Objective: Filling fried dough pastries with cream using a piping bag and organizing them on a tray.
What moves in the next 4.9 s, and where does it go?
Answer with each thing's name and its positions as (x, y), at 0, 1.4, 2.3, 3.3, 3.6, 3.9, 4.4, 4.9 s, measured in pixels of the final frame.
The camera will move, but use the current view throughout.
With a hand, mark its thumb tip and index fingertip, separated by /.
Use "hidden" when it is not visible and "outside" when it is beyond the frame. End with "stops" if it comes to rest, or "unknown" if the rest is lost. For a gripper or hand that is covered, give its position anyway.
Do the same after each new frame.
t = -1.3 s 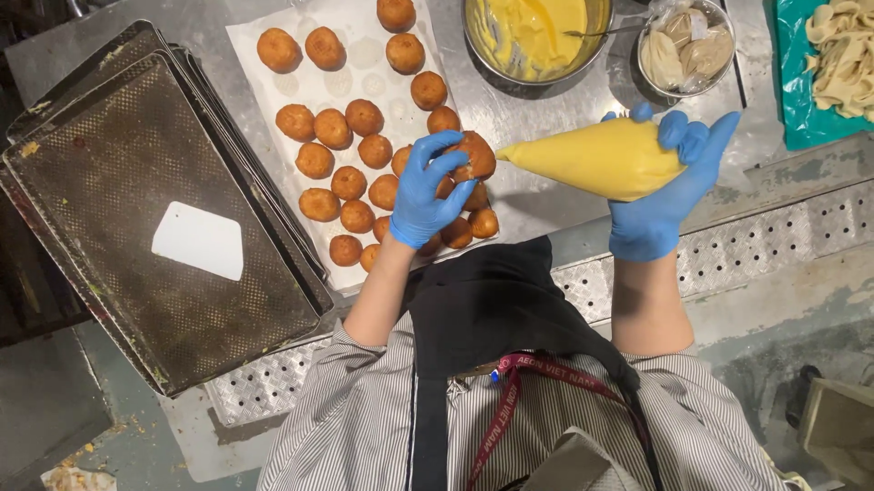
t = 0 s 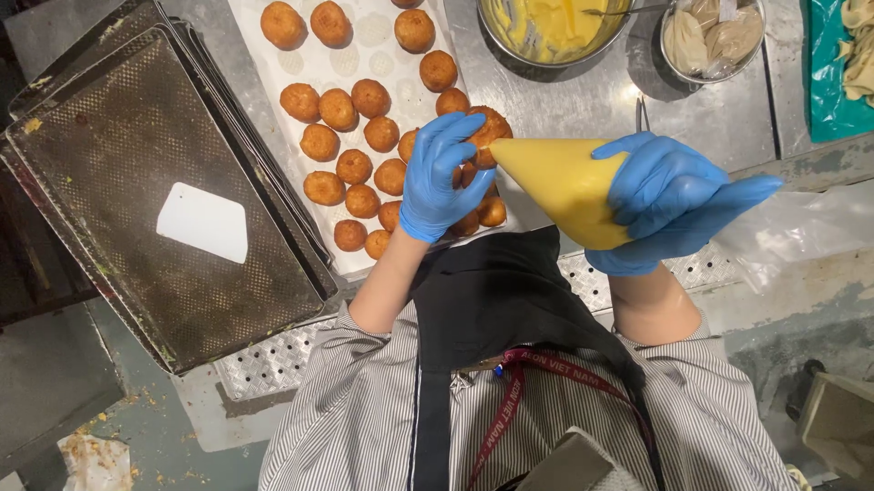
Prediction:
yellow cream piping bag: (574, 184) (657, 172) (620, 213) (592, 203) (610, 178) (629, 184) (653, 196) (668, 194)
round fried pastry: (486, 135) (350, 42) stops
round fried pastry: (369, 97) (376, 102) (467, 178) (461, 181) (367, 169) (370, 91) (359, 97) (359, 97)
left hand: (489, 162)/(471, 152) (390, 106)/(377, 86) (481, 171)/(468, 173) (474, 159)/(464, 165) (438, 118)/(417, 88) (389, 78)/(384, 61) (445, 78)/(437, 67) (445, 84)/(432, 52)
right hand: (765, 197)/(657, 241) (783, 127)/(751, 179) (806, 212)/(803, 203) (845, 219)/(704, 272) (775, 164)/(807, 150) (831, 175)/(793, 139) outside/(768, 240) (872, 207)/(788, 229)

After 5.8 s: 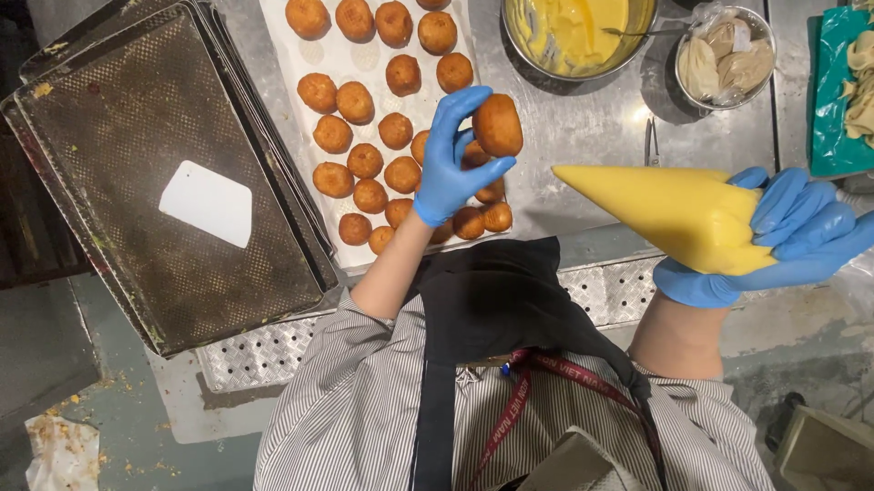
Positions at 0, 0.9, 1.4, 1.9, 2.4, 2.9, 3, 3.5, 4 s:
yellow cream piping bag: (672, 213) (643, 232) (656, 222) (638, 212) (606, 215) (568, 167) (563, 169) (575, 170) (568, 174)
round fried pastry: (497, 125) (503, 158) (491, 139) (485, 142) (493, 137) (479, 146) (485, 144) (494, 144) (493, 138)
left hand: (508, 160)/(487, 99) (509, 183)/(503, 149) (495, 166)/(487, 123) (484, 163)/(464, 160) (498, 168)/(471, 155) (479, 147)/(482, 136) (481, 149)/(485, 134) (492, 170)/(494, 132) (490, 162)/(489, 132)
right hand: (862, 217)/(791, 256) (839, 262)/(767, 300) (828, 257)/(771, 282) (826, 241)/(749, 257) (811, 255)/(717, 278) (674, 143)/(622, 121) (658, 143)/(613, 128) (641, 202)/(693, 143) (729, 177)/(642, 207)

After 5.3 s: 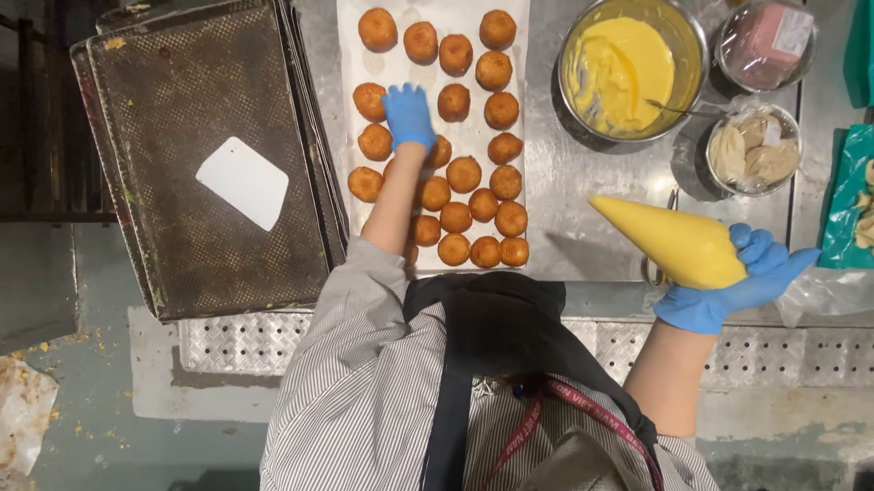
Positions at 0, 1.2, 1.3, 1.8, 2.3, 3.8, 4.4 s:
yellow cream piping bag: (676, 241) (693, 276) (688, 277) (636, 257) (652, 256) (690, 248) (694, 280)
round fried pastry: (406, 106) (546, 173) (547, 175) (566, 180) (554, 173) hidden (430, 89)
round fried pastry: (369, 101) (369, 101) (369, 101) (369, 101) (369, 101) (440, 94) (543, 167)
left hand: (424, 117)/(425, 96) (539, 203)/(535, 174) (540, 205)/(532, 183) (551, 208)/(551, 207) (549, 198)/(534, 191) (457, 115)/(434, 74) (544, 198)/(538, 148)
right hand: (812, 254)/(763, 274) outside/(817, 345) (820, 313)/(816, 342) (867, 348)/(727, 342) (796, 322)/(830, 296) outside/(806, 293) (866, 300)/(820, 343)

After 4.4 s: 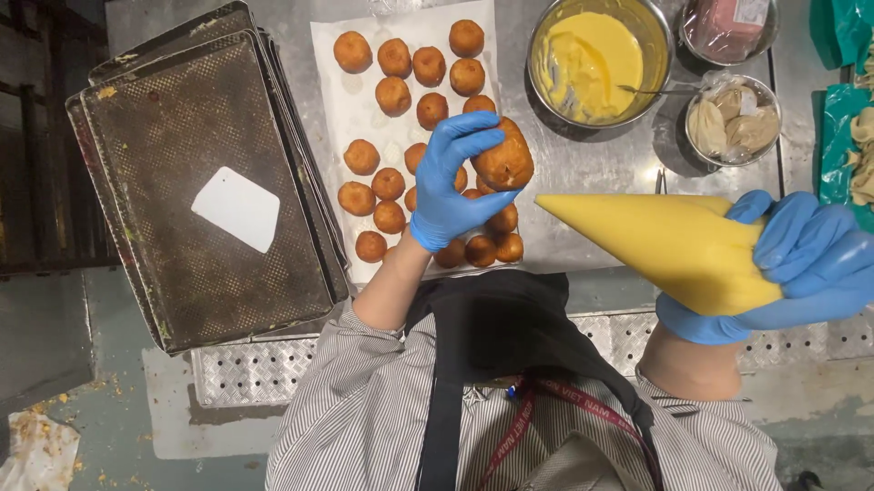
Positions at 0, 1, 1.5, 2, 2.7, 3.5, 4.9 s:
yellow cream piping bag: (669, 243) (599, 210) (586, 184) (589, 191) (586, 195) (662, 201) (633, 236)
round fried pastry: (503, 154) (511, 171) (496, 164) (504, 155) (497, 155) (354, 108) (352, 110)
round fried pastry: (361, 157) (361, 157) (361, 157) (361, 157) (361, 157) (361, 157) (489, 160)
left hand: (515, 185)/(499, 137) (510, 187)/(513, 159) (502, 167)/(504, 146) (510, 176)/(497, 140) (508, 178)/(483, 140) (367, 110)/(331, 97) (494, 182)/(480, 150)
right hand: (833, 234)/(798, 284) (809, 221)/(671, 240) (697, 164)/(622, 162) (740, 187)/(661, 214) (755, 196)/(670, 235) (805, 193)/(807, 176) (637, 284)/(854, 231)

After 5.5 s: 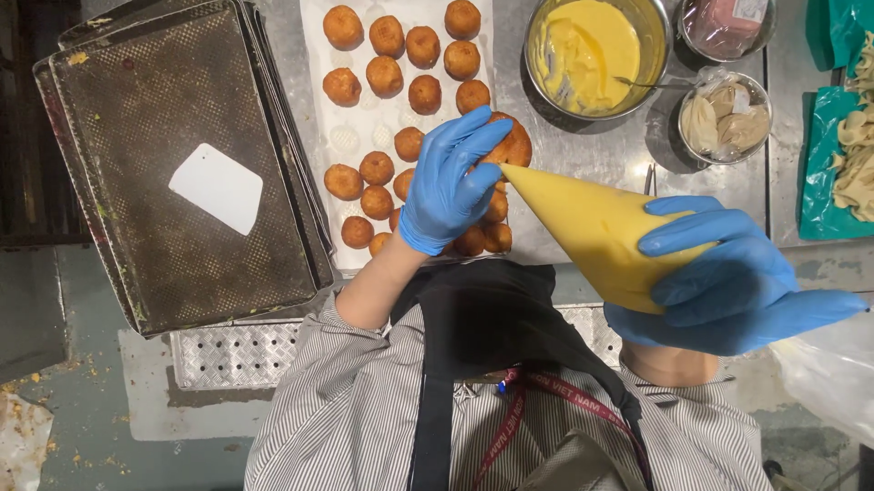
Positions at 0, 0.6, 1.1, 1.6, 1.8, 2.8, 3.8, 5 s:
yellow cream piping bag: (610, 232) (593, 223) (606, 220) (622, 212) (635, 216) (654, 229) (619, 242) (610, 218)
round fried pastry: (503, 146) (517, 158) (511, 153) (452, 107) (376, 98) (365, 126) stops
round fried pastry: (408, 143) (408, 143) (408, 143) (408, 143) (408, 143) (478, 142) (514, 175) (484, 137)
left hand: (506, 158)/(497, 164) (512, 170)/(499, 178) (504, 175)/(489, 168) (454, 131)/(428, 90) (381, 112)/(368, 84) (484, 157)/(476, 127) (500, 187)/(500, 185) (473, 146)/(470, 114)
right hand: (608, 272)/(785, 262) (717, 262)/(659, 273) (645, 263)/(861, 244) (618, 279)/(751, 232) (729, 256)/(738, 235) (734, 246)/(842, 222) (694, 284)/(755, 288) (703, 265)/(837, 218)

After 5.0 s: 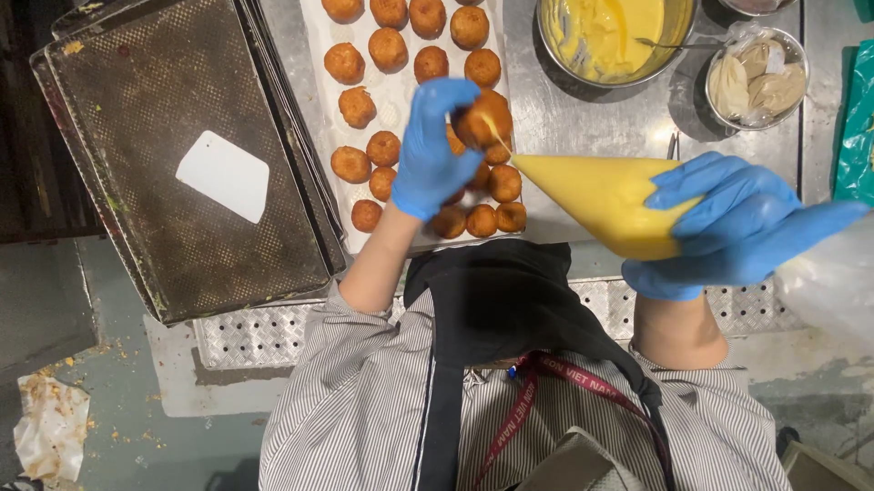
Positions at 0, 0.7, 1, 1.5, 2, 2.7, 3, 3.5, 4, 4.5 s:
yellow cream piping bag: (615, 200) (658, 221) (663, 223) (653, 222) (654, 225) (631, 222) (634, 220) (637, 224) (615, 224) (610, 167)
round fried pastry: (482, 120) (404, 114) stops
round fried pastry: hidden (455, 151) (472, 134) (482, 124) (466, 114) (488, 139) (496, 147) (499, 141) (504, 147) (508, 146)
left hand: (473, 129)/(467, 96) (450, 163)/(455, 137) (477, 158)/(469, 116) (493, 168)/(467, 89) (484, 149)/(457, 102) (499, 165)/(484, 131) (500, 175)/(487, 165) (502, 169)/(478, 167) (512, 176)/(497, 151) (511, 162)/(514, 143)
right hand: (714, 247)/(862, 194) (652, 259)/outside (671, 250)/outside (702, 258)/outside (814, 243)/(803, 233) (645, 276)/(768, 272) (655, 262)/outside (656, 271)/outside (661, 281)/(796, 279) (677, 210)/(742, 129)

